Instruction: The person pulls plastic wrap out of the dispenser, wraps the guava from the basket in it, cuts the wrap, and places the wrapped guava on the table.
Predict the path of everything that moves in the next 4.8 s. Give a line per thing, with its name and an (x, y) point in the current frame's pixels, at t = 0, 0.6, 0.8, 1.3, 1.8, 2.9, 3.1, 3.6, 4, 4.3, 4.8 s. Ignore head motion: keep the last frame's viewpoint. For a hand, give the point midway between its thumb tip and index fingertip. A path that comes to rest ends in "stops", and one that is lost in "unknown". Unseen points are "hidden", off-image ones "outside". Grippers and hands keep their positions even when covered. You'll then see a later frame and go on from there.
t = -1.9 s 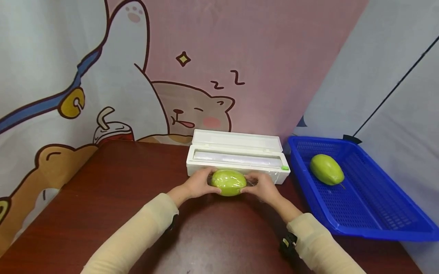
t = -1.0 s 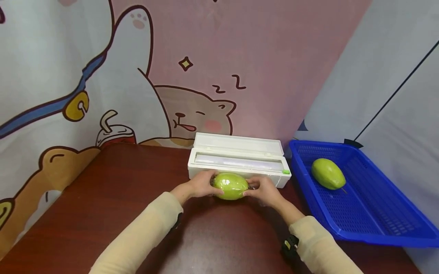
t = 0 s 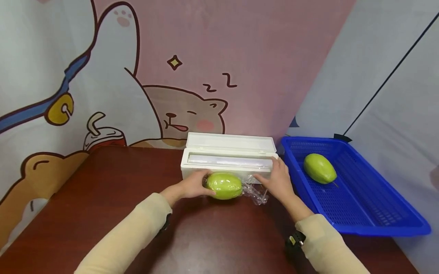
green guava in plastic wrap: (224, 186) (215, 185) (212, 184) (213, 185) stops
white plastic wrap dispenser: (230, 162) (224, 160) stops
small green cutter slider: (274, 169) (274, 169) (274, 169) (274, 169) (274, 169) (272, 166) (271, 166) (266, 166) (264, 166) (261, 166) (229, 164)
left hand: (220, 185) (213, 185) (210, 185) (209, 182) (253, 162) (271, 169) (270, 169) (266, 170) (264, 170) (261, 169) (233, 167)

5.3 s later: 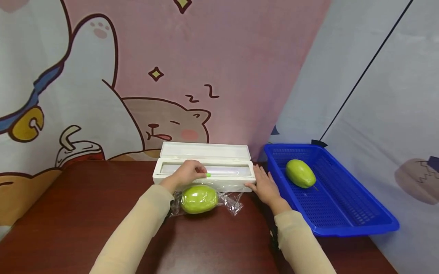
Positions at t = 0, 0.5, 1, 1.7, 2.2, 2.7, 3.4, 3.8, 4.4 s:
small green cutter slider: (208, 175) (188, 174) (158, 173) stops
left hand: (211, 176) (192, 175) (163, 174) (158, 177) (181, 188) (189, 197) (195, 194) (191, 193) (172, 217)

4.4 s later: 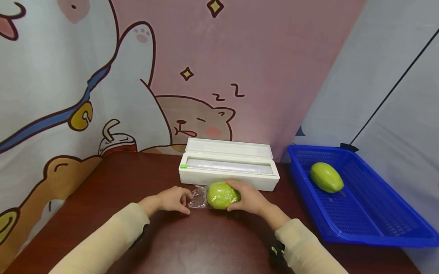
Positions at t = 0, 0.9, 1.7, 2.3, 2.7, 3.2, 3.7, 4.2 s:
green guava in plastic wrap: (223, 196) (223, 198) (227, 200) (230, 202) (231, 202) (230, 201) (228, 202) (226, 188)
left hand: (195, 207) (220, 185) unknown
right hand: (230, 197) (229, 198) (266, 203) (247, 192) (241, 200) (238, 202) (240, 198) (243, 192)

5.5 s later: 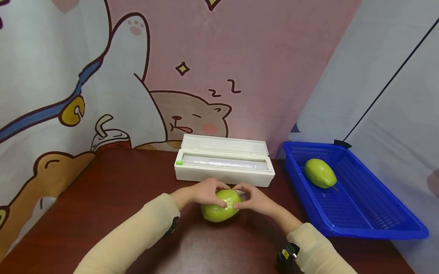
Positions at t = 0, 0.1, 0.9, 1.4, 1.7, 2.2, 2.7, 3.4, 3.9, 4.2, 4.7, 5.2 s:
green guava in plastic wrap: (222, 205) (222, 206) (222, 202) (221, 196) (219, 197) (220, 196) (200, 171) (163, 151) (154, 156) (154, 159) (155, 165) (149, 166)
left hand: (234, 199) (234, 199) (216, 193) (217, 191) (218, 190) (220, 187) (198, 165) (161, 146) (151, 151) (151, 157) (151, 163) (143, 158)
right hand: (237, 199) (237, 200) (238, 200) (242, 197) (235, 197) (233, 191) (212, 168) (174, 151) (165, 155) (165, 160) (167, 167) (181, 172)

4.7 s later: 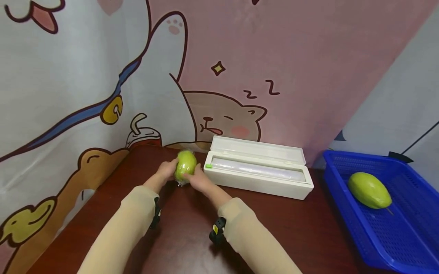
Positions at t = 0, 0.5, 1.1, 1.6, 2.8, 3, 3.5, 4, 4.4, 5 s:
green guava in plastic wrap: (185, 167) (179, 168) (168, 169) stops
clear plastic wrap sheet: hidden hidden hidden hidden (257, 168) (257, 168) (257, 167) (258, 163) (260, 161) (265, 155)
left hand: (181, 164) (173, 159) (198, 151) (222, 163) (221, 163) (220, 163) (222, 156) (224, 153) (223, 145) (222, 132)
right hand: (196, 169) (211, 176) (284, 166) (313, 176) (306, 178) (306, 176) (305, 173) (307, 167) (316, 161) (331, 147)

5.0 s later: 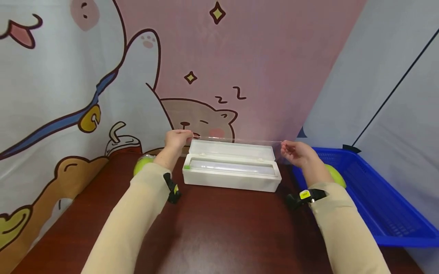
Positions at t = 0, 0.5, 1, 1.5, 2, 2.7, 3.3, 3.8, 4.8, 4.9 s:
clear plastic wrap sheet: (235, 152) (237, 144) (239, 137) (241, 132) (243, 132) (240, 141) (238, 173) (235, 204) (232, 216) (232, 217)
left hand: (196, 133) (196, 120) (194, 105) (191, 94) (199, 96) (197, 121) (195, 168) (197, 212) (200, 254) (200, 255)
right hand: (289, 141) (297, 129) (307, 115) (318, 106) unknown

